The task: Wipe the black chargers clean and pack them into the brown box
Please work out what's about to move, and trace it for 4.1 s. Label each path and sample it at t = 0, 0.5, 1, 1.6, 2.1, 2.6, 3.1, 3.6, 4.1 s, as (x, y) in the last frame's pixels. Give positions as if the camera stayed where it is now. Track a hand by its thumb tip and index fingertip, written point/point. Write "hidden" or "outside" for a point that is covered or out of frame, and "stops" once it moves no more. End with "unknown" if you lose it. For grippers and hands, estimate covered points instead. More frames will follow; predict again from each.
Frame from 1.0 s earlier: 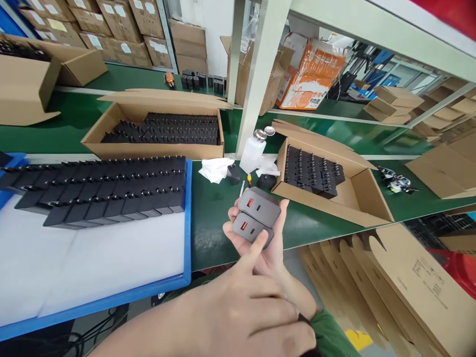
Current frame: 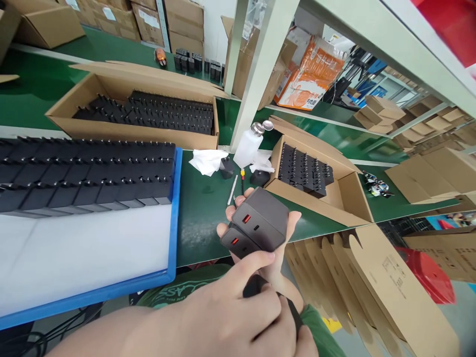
pair of black chargers: (255, 224) (252, 223) (252, 223) (249, 221) (250, 222) (251, 214) (256, 209) (219, 225) (211, 220)
black charger block: (271, 297) (269, 295) (269, 292) (267, 291) (268, 293) (270, 303) (227, 333) (145, 325) (142, 302)
left hand: (279, 335)/(287, 331) (272, 341)/(285, 325) (277, 340)/(289, 321) (276, 317)/(288, 317) (272, 316)/(284, 317) (272, 320)/(282, 315) outside/(246, 291) (170, 336)/(166, 283) (161, 307)/(156, 267)
right hand: (298, 205)/(253, 193) (294, 204)/(252, 193) (293, 203)/(250, 192) (290, 203)/(249, 192) (286, 201)/(244, 183) (284, 195)/(255, 194) (290, 197)/(259, 184) (204, 240)/(212, 212) (205, 226)/(219, 204)

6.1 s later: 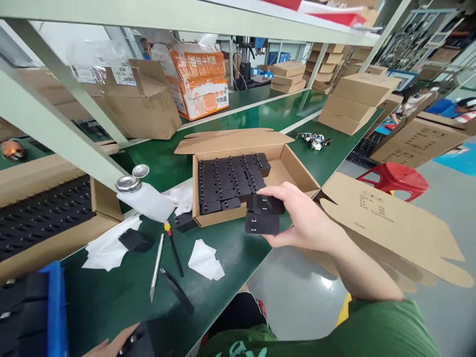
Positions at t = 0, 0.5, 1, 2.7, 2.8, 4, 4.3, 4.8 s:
pair of black chargers: (264, 213) (279, 176) (271, 177) hidden hidden hidden hidden hidden
black charger block: hidden hidden (166, 306) (287, 205) (290, 208) outside outside outside
white wiping cloth: (205, 260) (205, 260) (205, 260) (205, 260) (205, 260) (172, 328) (177, 301) (182, 306)
right hand: (264, 231)/(258, 197) (282, 183)/(274, 166) (271, 184)/(269, 172) (297, 219)/(288, 193) (299, 222)/(291, 196) (197, 355)/outside (209, 325)/(184, 326) (204, 309)/(182, 301)

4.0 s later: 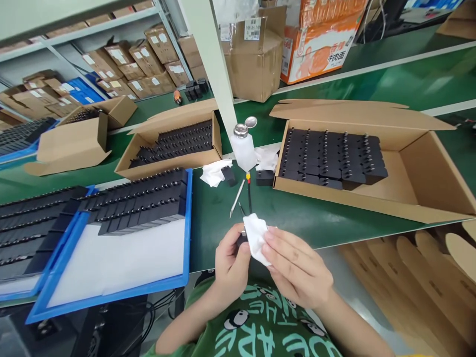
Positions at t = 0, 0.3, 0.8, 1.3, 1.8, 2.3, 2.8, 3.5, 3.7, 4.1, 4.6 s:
black charger block: (242, 241) (265, 271) (258, 257) (253, 285) (238, 246) (247, 239) (249, 248) (244, 251) (248, 255) (249, 261) (257, 265)
white wiping cloth: (257, 237) (259, 225) (276, 228) (244, 279) (265, 243) (269, 226) (261, 235) (280, 218) stops
left hand: (249, 241)/(256, 231) (241, 259)/(266, 248) (236, 233)/(257, 233) (253, 244)/(267, 256) (221, 231)/(243, 227) (245, 253)/(248, 226) (258, 266)/(258, 236) (247, 279)/(244, 233) (251, 285)/(246, 237) (254, 295)/(249, 243) (266, 298)/(257, 247)
right hand: (275, 264)/(263, 249) (280, 254)/(269, 241) (296, 240)/(285, 223) (283, 306)/(279, 332) (292, 218)/(288, 207) (289, 233)/(278, 225) (285, 254)/(267, 247) (282, 268)/(275, 256) (278, 270)/(267, 267) (280, 273)/(273, 275) (286, 274)/(281, 283)

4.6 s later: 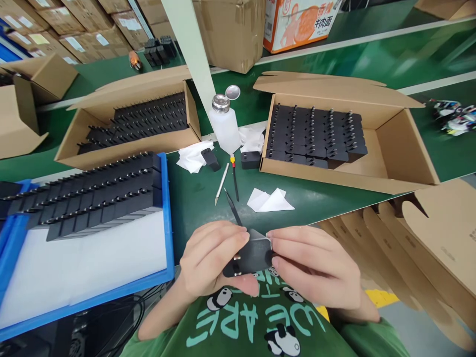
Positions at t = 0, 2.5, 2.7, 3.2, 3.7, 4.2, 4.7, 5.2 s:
black charger block: (249, 257) (281, 227) (363, 165) (350, 161) (355, 154) (353, 151) (358, 155) (365, 157)
left hand: (262, 292)/(248, 238) (250, 246)/(247, 199) (234, 240)/(235, 196) (171, 227)/(183, 210) unknown
right hand: (281, 260)/(276, 271) (291, 237)/(292, 217) (361, 183)/(366, 168) (358, 156)/(360, 149) (355, 152)/(356, 144) (354, 152)/(354, 145) (354, 152)/(354, 145) (357, 152)/(358, 147)

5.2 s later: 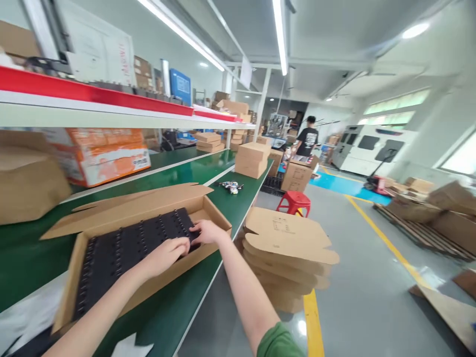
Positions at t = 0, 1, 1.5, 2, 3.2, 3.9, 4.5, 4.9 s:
left hand: (189, 242)/(190, 255) outside/(301, 335) outside/(262, 339) unknown

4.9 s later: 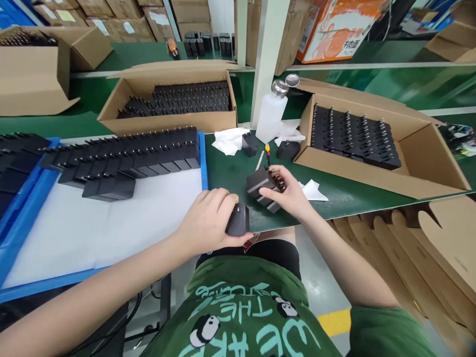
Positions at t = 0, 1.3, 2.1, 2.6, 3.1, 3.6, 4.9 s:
white wiping cloth: (313, 190) (313, 190) (308, 184) (322, 188) (314, 150) (282, 81) (281, 83)
group of three black chargers: (234, 219) (229, 216) (242, 211) (229, 209) stops
group of three black chargers: (265, 188) (269, 200) stops
left hand: (252, 231)/(237, 205) (232, 217)/(232, 187) (261, 208)/(261, 178) (259, 197)/(262, 167) unknown
right hand: (259, 188)/(267, 172) (268, 219)/(276, 177) (312, 194)/(313, 180) (325, 187)/(335, 197) (316, 143)/(316, 144) (282, 93)/(275, 82) (278, 93)/(276, 83)

